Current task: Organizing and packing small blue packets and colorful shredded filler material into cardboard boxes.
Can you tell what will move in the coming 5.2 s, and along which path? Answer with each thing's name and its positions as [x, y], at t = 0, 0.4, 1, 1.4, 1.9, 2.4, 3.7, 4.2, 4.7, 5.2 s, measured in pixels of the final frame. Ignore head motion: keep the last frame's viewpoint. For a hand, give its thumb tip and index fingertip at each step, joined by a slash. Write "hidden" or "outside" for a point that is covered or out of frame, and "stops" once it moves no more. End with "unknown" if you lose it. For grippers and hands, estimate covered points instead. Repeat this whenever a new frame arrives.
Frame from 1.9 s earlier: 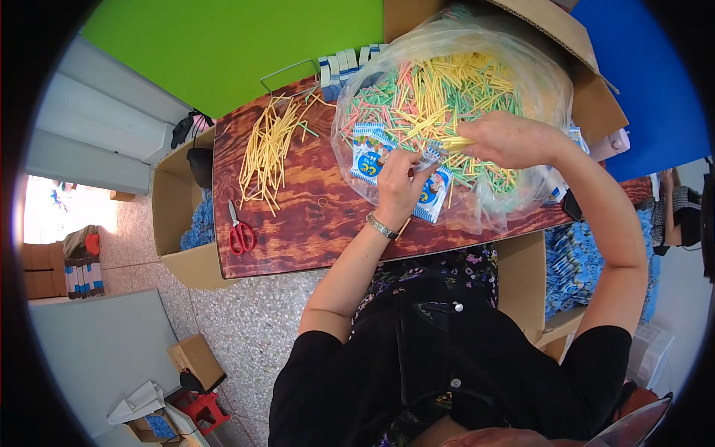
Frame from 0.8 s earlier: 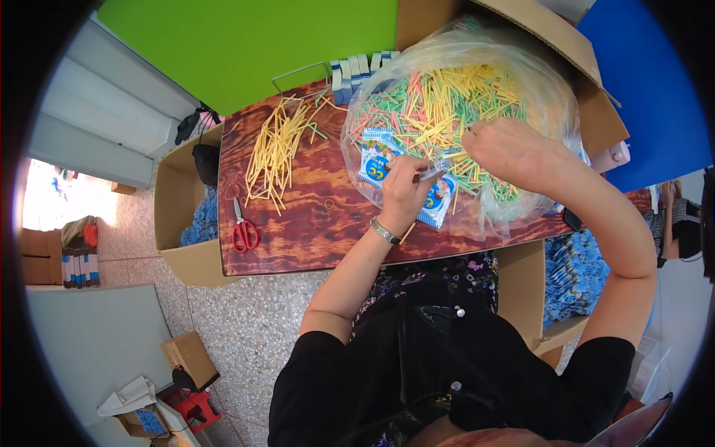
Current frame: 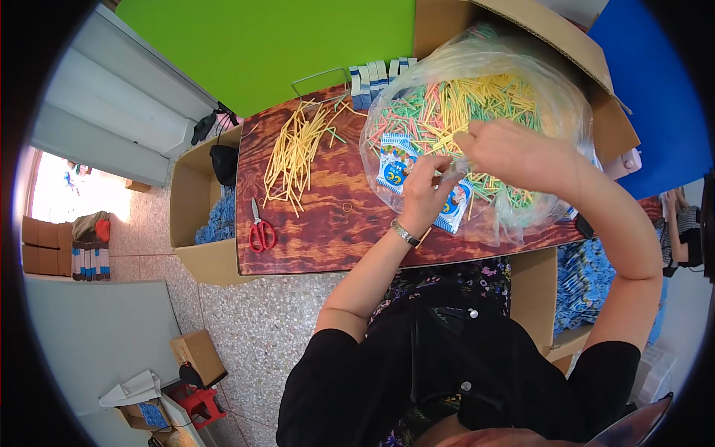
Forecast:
blue and white packet: [451, 171] [423, 172] [400, 158] [395, 170] stops
blue and white packet: [454, 206] [454, 206] [454, 193] [461, 175] [442, 167] [458, 168] [449, 177] [452, 180] [452, 169] [450, 157]
bunch of candy straws: hidden hidden hidden hidden hidden hidden [486, 159] [483, 162] [467, 150] hidden
left hand: [454, 176]/[447, 164] [412, 171]/[410, 176] [413, 165]/[401, 147] [458, 179]/[455, 182] [442, 178]/[425, 183] [453, 178]/[437, 182] [450, 181]/[440, 176] [456, 185]/[444, 180] [459, 182]/[449, 164] [460, 166]/[450, 146]
right hand: [485, 162]/[472, 145] [455, 164]/[453, 151] [470, 174]/[467, 168] [467, 166]/[472, 160] [517, 104]/[516, 96] [526, 103]/[526, 92] [496, 170]/[501, 168] [501, 174]/[505, 164] [484, 157]/[474, 138] [478, 141]/[455, 122]

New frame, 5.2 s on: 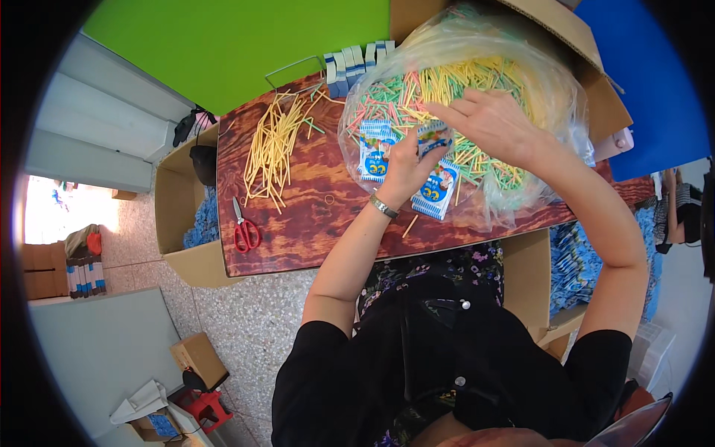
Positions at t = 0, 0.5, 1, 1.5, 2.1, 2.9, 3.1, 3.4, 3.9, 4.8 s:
blue and white packet: [432, 142] [375, 167] [367, 164] stops
blue and white packet: [436, 189] [436, 182] [438, 170] [442, 169] [448, 170] [440, 161] [431, 158] [431, 160] [437, 155] [449, 132]
bunch of candy straws: hidden hidden hidden hidden [518, 131] [486, 132] [472, 140] [463, 145] [458, 142] hidden
left hand: [444, 150]/[432, 130] [364, 158]/[367, 157] [434, 177]/[427, 169] [441, 178]/[433, 177] [444, 178]/[436, 178] [436, 170]/[425, 168] [433, 165]/[420, 165] [431, 165]/[419, 164] [442, 160]/[434, 150] [438, 143]/[442, 132]
right hand: [462, 124]/[436, 104] [446, 173]/[453, 158] [455, 156]/[456, 149] [489, 134]/[485, 123] [522, 141]/[523, 134] [490, 145]/[490, 147] [480, 152]/[489, 152] [476, 157]/[485, 152] [486, 141]/[482, 135] [475, 114]/[456, 99]

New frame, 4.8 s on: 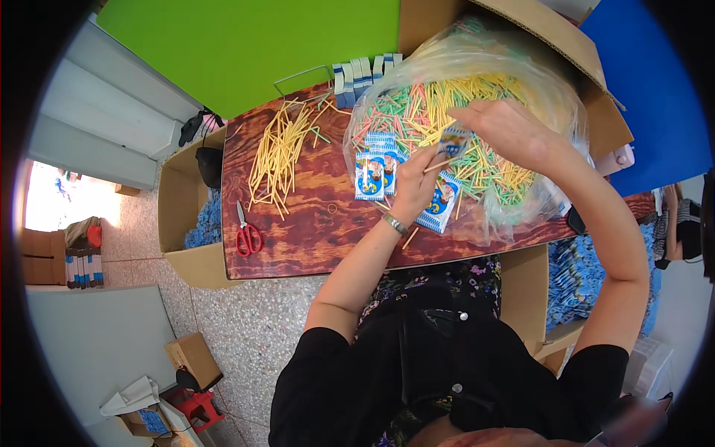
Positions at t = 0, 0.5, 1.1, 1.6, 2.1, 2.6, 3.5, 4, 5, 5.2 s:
blue and white packet: [450, 146] [389, 147] [367, 183] stops
blue and white packet: [439, 205] [436, 197] [442, 180] [447, 178] [465, 181] [456, 190] [442, 195] [441, 192] [424, 182] [434, 176]
bunch of candy straws: hidden hidden hidden hidden hidden hidden hidden [512, 152] [480, 155] [475, 160]
left hand: [440, 157]/[444, 146] [378, 154]/[385, 152] [360, 187]/[351, 176] [440, 180]/[435, 169] [445, 188]/[429, 189] [454, 198]/[448, 196] [452, 204]/[443, 200] [451, 194]/[450, 190] [427, 190]/[419, 180] [435, 185]/[424, 170]
right hand: [476, 130]/[458, 114] [449, 179]/[454, 158] [460, 174]/[470, 163] [467, 166]/[470, 160] [474, 167]/[475, 160] [467, 184]/[467, 176] [509, 171]/[507, 167] [505, 156]/[503, 165] [487, 161]/[492, 158] [474, 171]/[483, 172]

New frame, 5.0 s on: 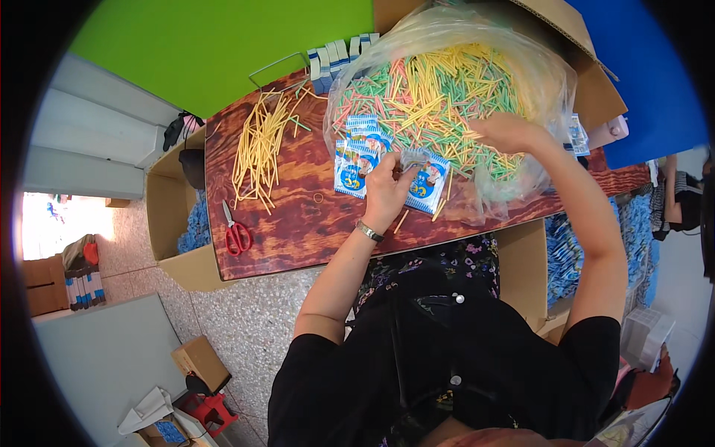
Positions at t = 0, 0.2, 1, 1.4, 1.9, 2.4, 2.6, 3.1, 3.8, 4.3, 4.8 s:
blue and white packet: [412, 162] [422, 156] [418, 149] [361, 177] [353, 179] stops
blue and white packet: [426, 187] [426, 187] [426, 187] [425, 175] [433, 170] [419, 159] [405, 161] [405, 164] [411, 165] [403, 172] [405, 168]
bunch of candy straws: [469, 131] [464, 136] [426, 133] hidden hidden hidden hidden hidden hidden hidden hidden
bunch of candy straws: hidden hidden hidden hidden hidden hidden hidden hidden [468, 104] [449, 79] [453, 71]
left hand: [415, 171]/[406, 161] [423, 165]/[411, 150] [421, 163]/[411, 135] [361, 182]/[356, 163] [407, 174]/[391, 148] [416, 167]/[404, 172] [409, 169]/[392, 175] [410, 174]/[392, 179] [415, 172]/[401, 179] [409, 177]/[391, 187] [410, 174]/[395, 183]
right hand: [477, 137]/[482, 133] [464, 148]/[473, 148] [439, 145]/[436, 119] [435, 168]/[445, 151] [452, 154]/[445, 145] [423, 150]/[417, 140] [438, 93]/[435, 86] [441, 58]/[439, 44] [476, 109]/[480, 116] [461, 95]/[464, 94] [450, 78]/[457, 76]

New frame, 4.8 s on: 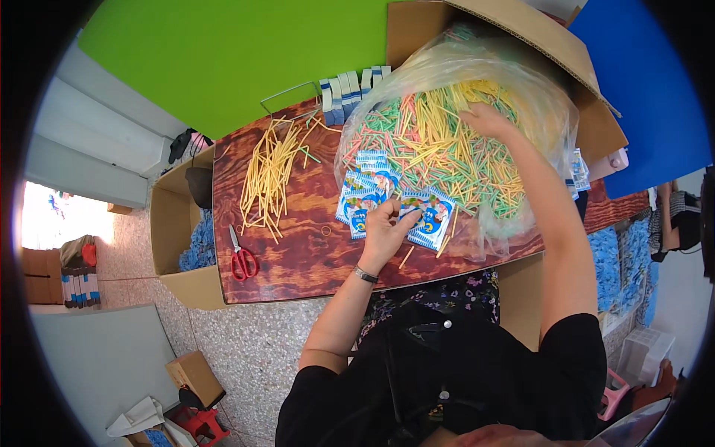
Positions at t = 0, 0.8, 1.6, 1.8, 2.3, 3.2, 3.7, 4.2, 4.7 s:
blue and white packet: [412, 207] [416, 207] [410, 198] [414, 191] [414, 198] [424, 187] [421, 189] [351, 217] [360, 196]
bunch of candy straws: [460, 107] hidden [465, 145] [456, 168] [442, 184] [439, 170] hidden hidden hidden
left hand: [416, 212]/[402, 221] [420, 213]/[408, 219] [412, 206]/[402, 205] [417, 204]/[403, 198] [411, 204]/[403, 195] [430, 197]/[419, 180] [424, 199]/[419, 182] [350, 220]/[348, 222] [382, 205]/[362, 184]
right hand: [458, 114]/[464, 112] [473, 162]/[475, 161] [482, 151]/[483, 146] [459, 184]/[471, 185] [453, 195]/[467, 194] [458, 172]/[447, 148] [441, 175]/[437, 168] [445, 187]/[446, 180] [454, 191]/[450, 181]

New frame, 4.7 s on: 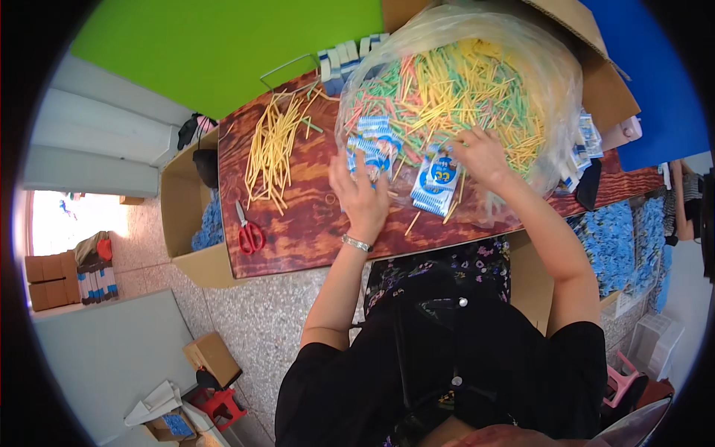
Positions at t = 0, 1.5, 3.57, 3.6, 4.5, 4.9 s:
blue and white packet: [360, 163] [347, 185] stops
blue and white packet: [439, 173] [439, 170] [428, 144] [428, 144] [360, 184] [356, 195]
blue and white packet: hidden [438, 194] [438, 194] [438, 194] [435, 167] [444, 173]
bunch of candy straws: hidden [527, 89] [432, 118] [430, 120] hidden hidden
left hand: [382, 172]/[361, 151] [438, 175]/[432, 178] [439, 163]/[425, 147] [439, 162]/[424, 150] [387, 181]/[369, 161] [446, 178]/[440, 181]
right hand: [459, 156]/[454, 146] [530, 97]/[536, 90] [452, 134]/[446, 110] [448, 135]/[440, 111] [454, 150]/[455, 143] [455, 171]/[456, 161]

